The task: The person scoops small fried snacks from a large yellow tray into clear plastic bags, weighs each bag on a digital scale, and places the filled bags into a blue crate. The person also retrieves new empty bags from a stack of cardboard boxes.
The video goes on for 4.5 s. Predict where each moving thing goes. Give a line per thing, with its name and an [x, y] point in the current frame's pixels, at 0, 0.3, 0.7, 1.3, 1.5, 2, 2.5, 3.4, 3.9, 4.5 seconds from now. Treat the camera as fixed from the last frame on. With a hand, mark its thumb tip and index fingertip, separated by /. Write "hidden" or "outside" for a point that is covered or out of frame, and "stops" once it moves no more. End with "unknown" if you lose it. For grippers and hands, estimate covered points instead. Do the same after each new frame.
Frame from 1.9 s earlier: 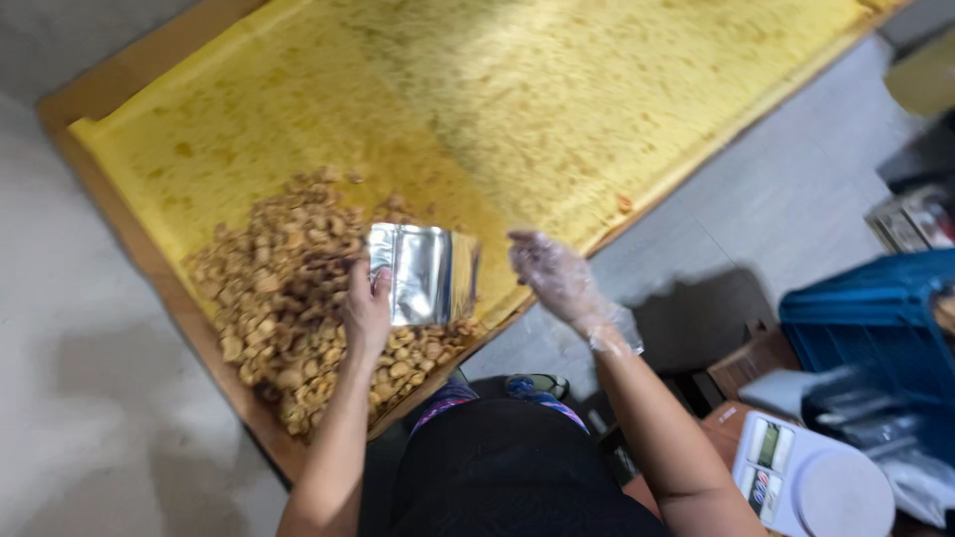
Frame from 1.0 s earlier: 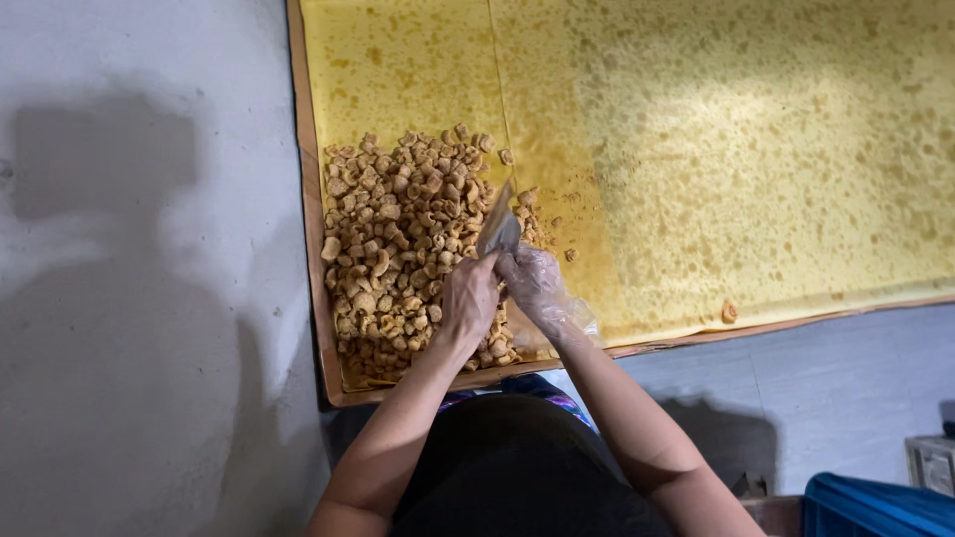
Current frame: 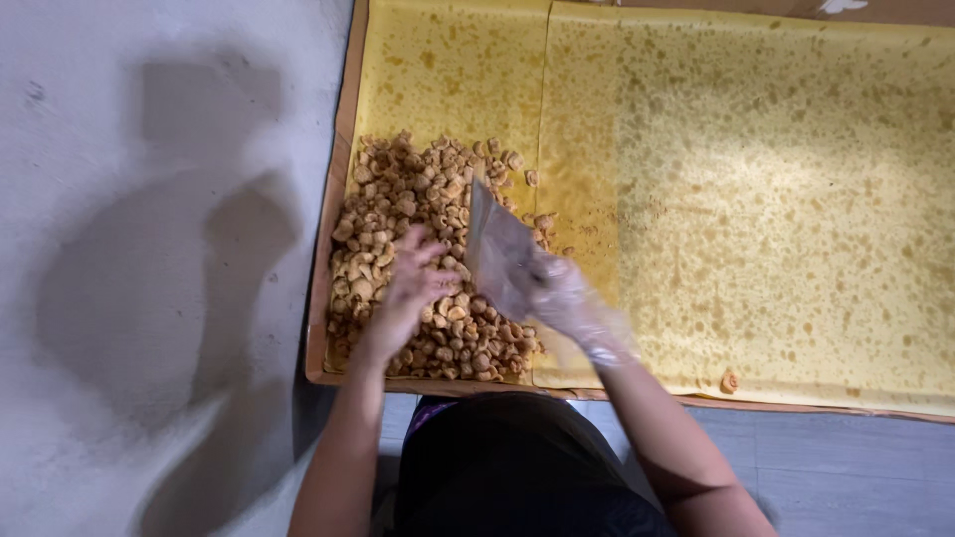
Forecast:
clear and silver plastic pouch: [503, 254] [477, 275] [473, 276] [471, 269] [493, 264] [465, 243] [396, 327] [391, 322] [444, 274] [466, 263]
handful of fried snacks: hidden hidden hidden hidden hidden hidden hidden [463, 239] [491, 223] [463, 231]
left hand: [447, 286]/[424, 229] [397, 267]/[395, 249] [417, 251]/[417, 251] [403, 238]/[405, 243] [402, 237]/[410, 253] [449, 280]/[460, 279] [368, 349]/[376, 302] [368, 344]/[370, 298] [449, 291]/[435, 245] [483, 285]/[441, 232]
right hand: [504, 271]/[505, 277] [550, 286]/[544, 276] [529, 304]/[523, 302] [524, 289]/[520, 289] [555, 278]/[550, 270] [466, 262]/[459, 251] [445, 218]/[463, 166] [454, 263]/[445, 227] [504, 206]/[491, 186] [498, 207]/[497, 193]

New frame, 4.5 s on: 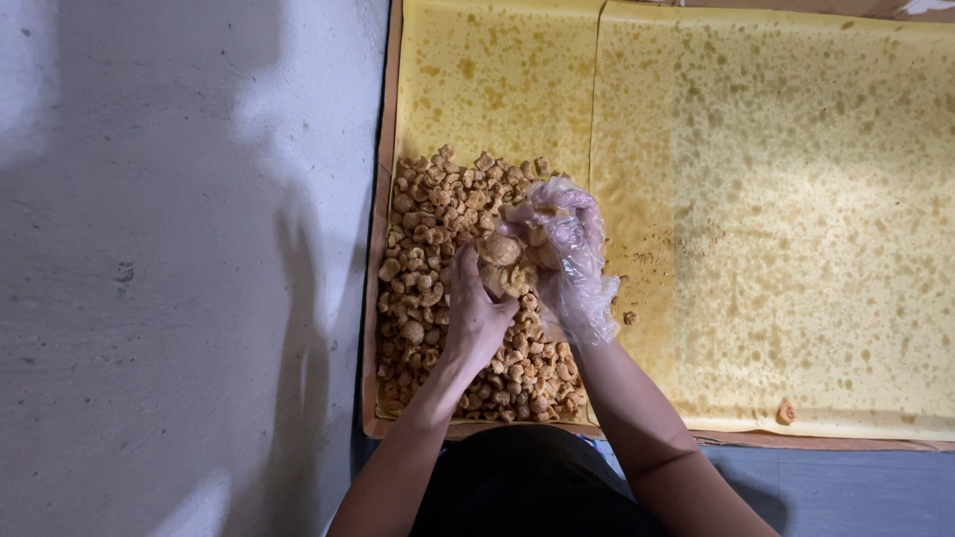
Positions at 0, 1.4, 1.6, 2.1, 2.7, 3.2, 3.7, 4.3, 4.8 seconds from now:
clear and silver plastic pouch: [501, 274] [476, 310] [458, 327] [448, 320] [478, 303] [515, 279] [488, 316] [478, 368] [465, 355]
handful of fried snacks: hidden hidden hidden [497, 246] [530, 246] [535, 264] hidden hidden hidden
left hand: [518, 298]/[474, 242] [473, 322]/[465, 271] [448, 361]/[441, 313] [433, 357]/[423, 307] [477, 330]/[463, 271] [526, 310]/[502, 254] [479, 349]/[480, 293] [456, 414]/[461, 365] [450, 400]/[450, 343]
right hand: [553, 226]/[548, 208] [609, 152]/[631, 141] [579, 188]/[600, 177] [486, 276]/[489, 228] [544, 216]/[517, 217] [571, 227]/[559, 212] [635, 213]/[623, 211] [511, 152]/[524, 130] [459, 276]/[456, 254]

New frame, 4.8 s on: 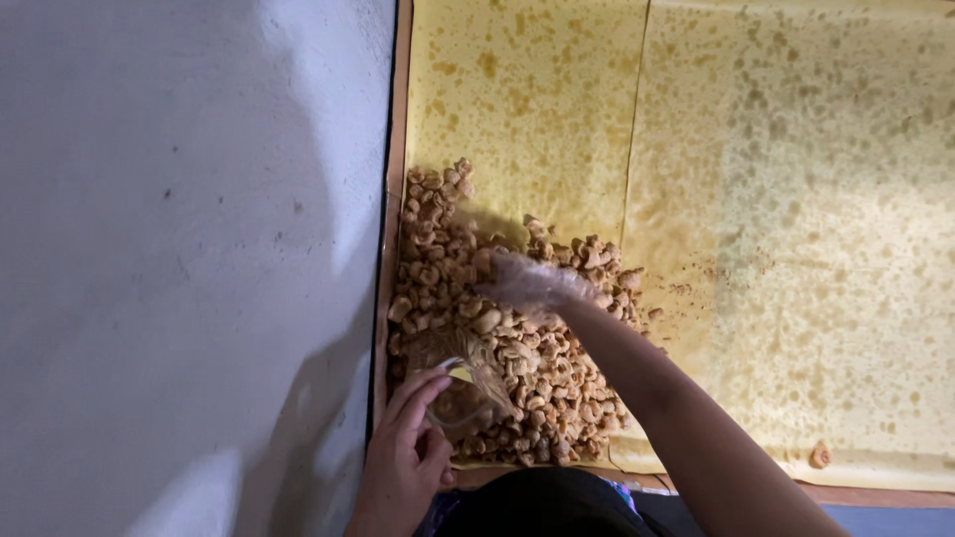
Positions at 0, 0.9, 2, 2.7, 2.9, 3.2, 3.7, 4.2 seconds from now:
clear and silver plastic pouch: [463, 388] [502, 299] [456, 350] [508, 312] [511, 315] [506, 310] [472, 317] [486, 285]
handful of fried snacks: hidden hidden [524, 294] [572, 291] [527, 305] hidden hidden hidden
left hand: [443, 438]/[448, 373] [507, 331]/[484, 266] [438, 371]/[442, 321] [497, 339]/[497, 286] [506, 328]/[501, 278] [497, 327]/[487, 277] [452, 326]/[452, 274] [462, 295]/[475, 250]
right hand: [463, 289]/[462, 262] [540, 270]/[532, 244] [508, 312]/[526, 283] [595, 300]/[577, 265] [555, 287]/[550, 252] [584, 299]/[595, 274] [626, 328]/[635, 321] [684, 328]/[689, 318]

